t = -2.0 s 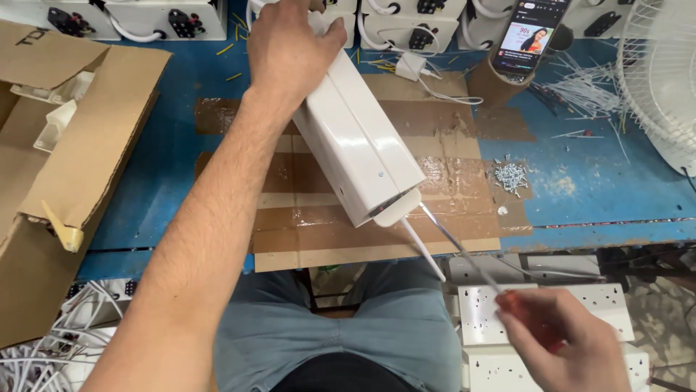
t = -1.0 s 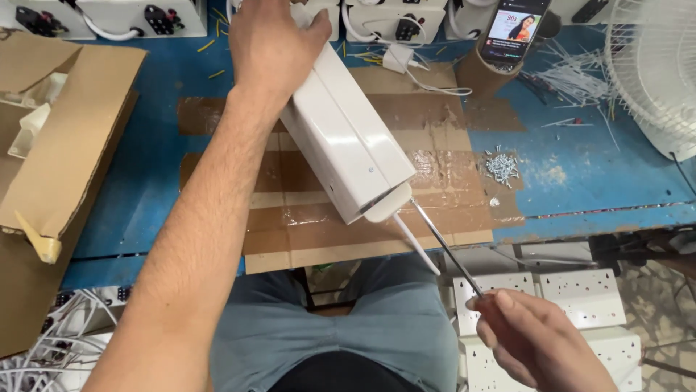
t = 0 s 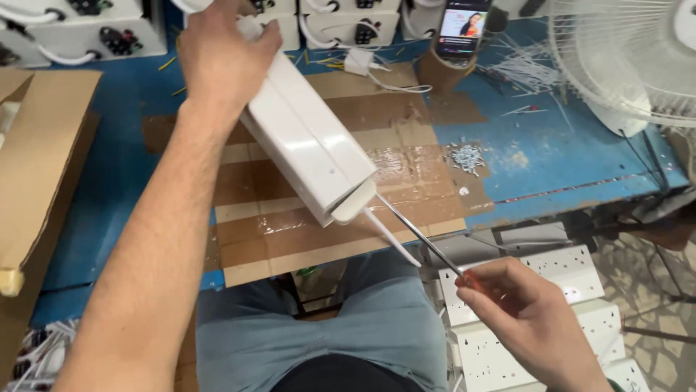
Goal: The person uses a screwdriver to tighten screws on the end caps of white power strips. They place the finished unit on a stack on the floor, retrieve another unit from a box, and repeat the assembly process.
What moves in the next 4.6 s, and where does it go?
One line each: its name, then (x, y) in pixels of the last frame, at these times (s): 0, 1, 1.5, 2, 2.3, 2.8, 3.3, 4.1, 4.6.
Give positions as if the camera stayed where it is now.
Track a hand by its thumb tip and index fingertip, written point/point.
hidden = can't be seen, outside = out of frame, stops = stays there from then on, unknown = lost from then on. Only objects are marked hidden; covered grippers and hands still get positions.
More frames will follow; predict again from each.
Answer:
white box-shaped power unit with cord: (303, 133) (302, 131) (282, 126) stops
red-handled screwdriver: (455, 270) (444, 269) (494, 156) (481, 161) (483, 156) (487, 152) (406, 269) (328, 315) (334, 309)
left hand: (276, 28)/(249, 8) (271, 24)/(243, 10) (260, 164)/(210, 139) (315, 294)/(295, 271) (346, 297)/(332, 280) (348, 301)/(337, 290) (349, 311)/(358, 296) (208, 268)/(226, 264) (229, 262)/(245, 257)
right hand: (468, 289)/(466, 275) (463, 270)/(444, 281) (484, 181)/(490, 182) (470, 177)/(483, 178) (474, 175)/(483, 178) (479, 171)/(488, 172) (376, 306)/(366, 302) (344, 343)/(339, 311) (356, 338)/(349, 313)

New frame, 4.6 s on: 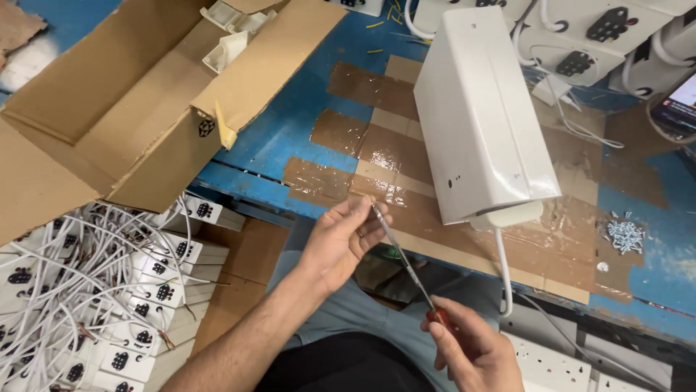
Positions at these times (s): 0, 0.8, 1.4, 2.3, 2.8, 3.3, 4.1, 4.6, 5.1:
white box-shaped power unit with cord: (484, 118) (484, 118) (472, 112) (476, 111) (479, 118) (446, 128) (410, 138) (443, 129) (474, 121)
red-handled screwdriver: (424, 292) (475, 316) (497, 325) (512, 328) (507, 325) (495, 328) (454, 258) (511, 309) (509, 296)
left hand: (365, 202)/(379, 206) (428, 231)/(442, 222) (480, 215)/(490, 219) (492, 222)/(487, 205) (464, 268)/(450, 276) unknown
right hand: (436, 329)/(435, 304) (478, 354)/(472, 336) (493, 364)/(502, 344) (509, 360)/(509, 345) (515, 361)/(521, 353) (520, 354)/(515, 347) (470, 285)/(455, 288) (538, 335)/(522, 325) (534, 321)/(508, 312)

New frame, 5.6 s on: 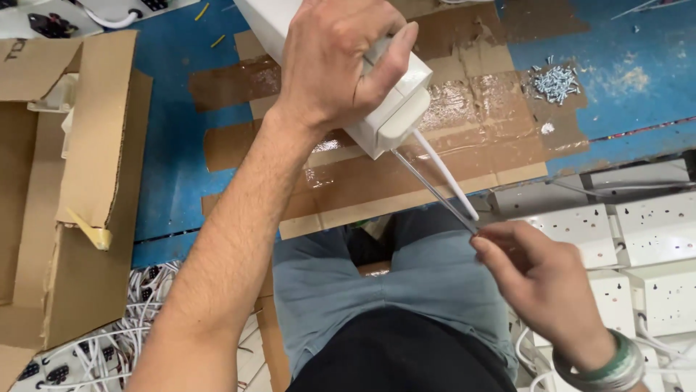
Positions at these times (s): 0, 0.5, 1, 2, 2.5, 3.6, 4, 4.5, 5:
white box-shaped power unit with cord: (343, 63) (353, 58) (335, 51) (339, 57) (338, 57) (302, 48) (302, 57) (302, 67) (282, 42)
red-handled screwdriver: (462, 220) (470, 230) (465, 216) (471, 163) (472, 167) (469, 180) (467, 184) (473, 184) (469, 175)
left hand: (401, 36)/(391, 44) (403, 33)/(393, 44) (385, 34)/(383, 37) outside/(325, 30) (328, 9)/(336, 28) (366, 7)/(359, 22) (373, 15)/(368, 27) (376, 23)/(369, 31) (359, 12)/(356, 21)
right hand: (487, 244)/(493, 230) (499, 250)/(483, 251) (482, 246)/(477, 241) (502, 174)/(486, 179) (508, 184)/(488, 190) (509, 200)/(499, 200) (502, 201)/(493, 205) (492, 209)/(491, 200) (486, 201)/(494, 186)

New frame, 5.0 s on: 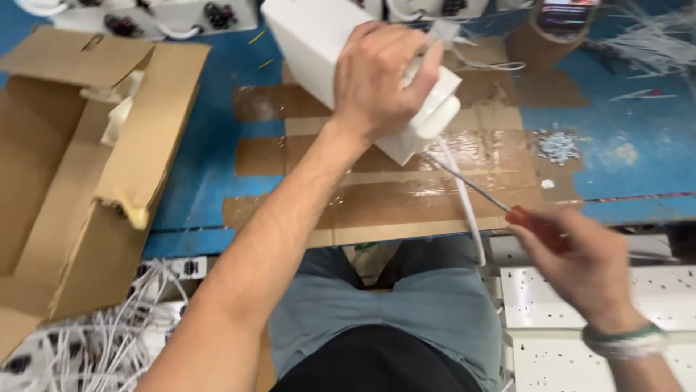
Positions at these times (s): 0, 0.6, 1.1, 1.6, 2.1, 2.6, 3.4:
white box-shaped power unit with cord: (359, 65) (372, 62) (387, 66) (367, 56) (365, 63) (367, 63) (375, 54)
red-handled screwdriver: (498, 204) (488, 184) (508, 190) (500, 190) (483, 198) (491, 199) (543, 173)
left hand: (438, 52)/(429, 59) (406, 34)/(385, 53) (420, 47)/(419, 63) (430, 37)/(424, 48) (434, 43)/(427, 50) (433, 45)/(428, 56) (438, 40)/(438, 53)
right hand: (512, 228)/(520, 217) (515, 203)/(520, 207) (522, 218)/(525, 208) (516, 208)/(523, 199) (503, 212)/(506, 218) (507, 217)/(506, 210) (554, 194)/(562, 175)

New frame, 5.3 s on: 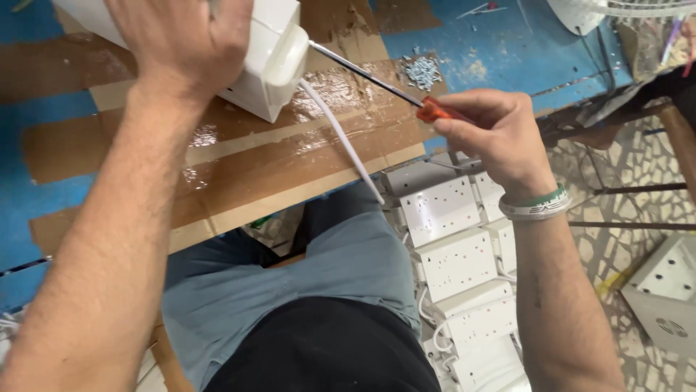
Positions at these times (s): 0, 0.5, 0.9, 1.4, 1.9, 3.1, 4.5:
white box-shaped power unit with cord: hidden hidden hidden (167, 35) (145, 23) (168, 35) (139, 12)
red-handled screwdriver: (405, 96) (397, 108) (400, 103) (397, 110) (392, 103) (367, 163) (407, 119)
right hand: (436, 125)/(433, 102) (431, 116)/(425, 119) (428, 109)/(423, 117) (422, 119)/(409, 137) (414, 133)/(414, 119) (382, 184)/(383, 172) (413, 142)/(411, 148)

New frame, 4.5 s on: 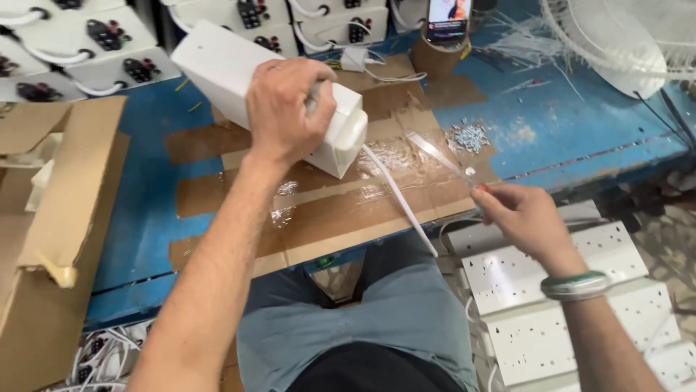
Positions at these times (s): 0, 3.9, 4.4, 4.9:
white box-shaped power unit with cord: (272, 96) outside outside outside
right hand: (469, 200)/(467, 205) outside outside outside

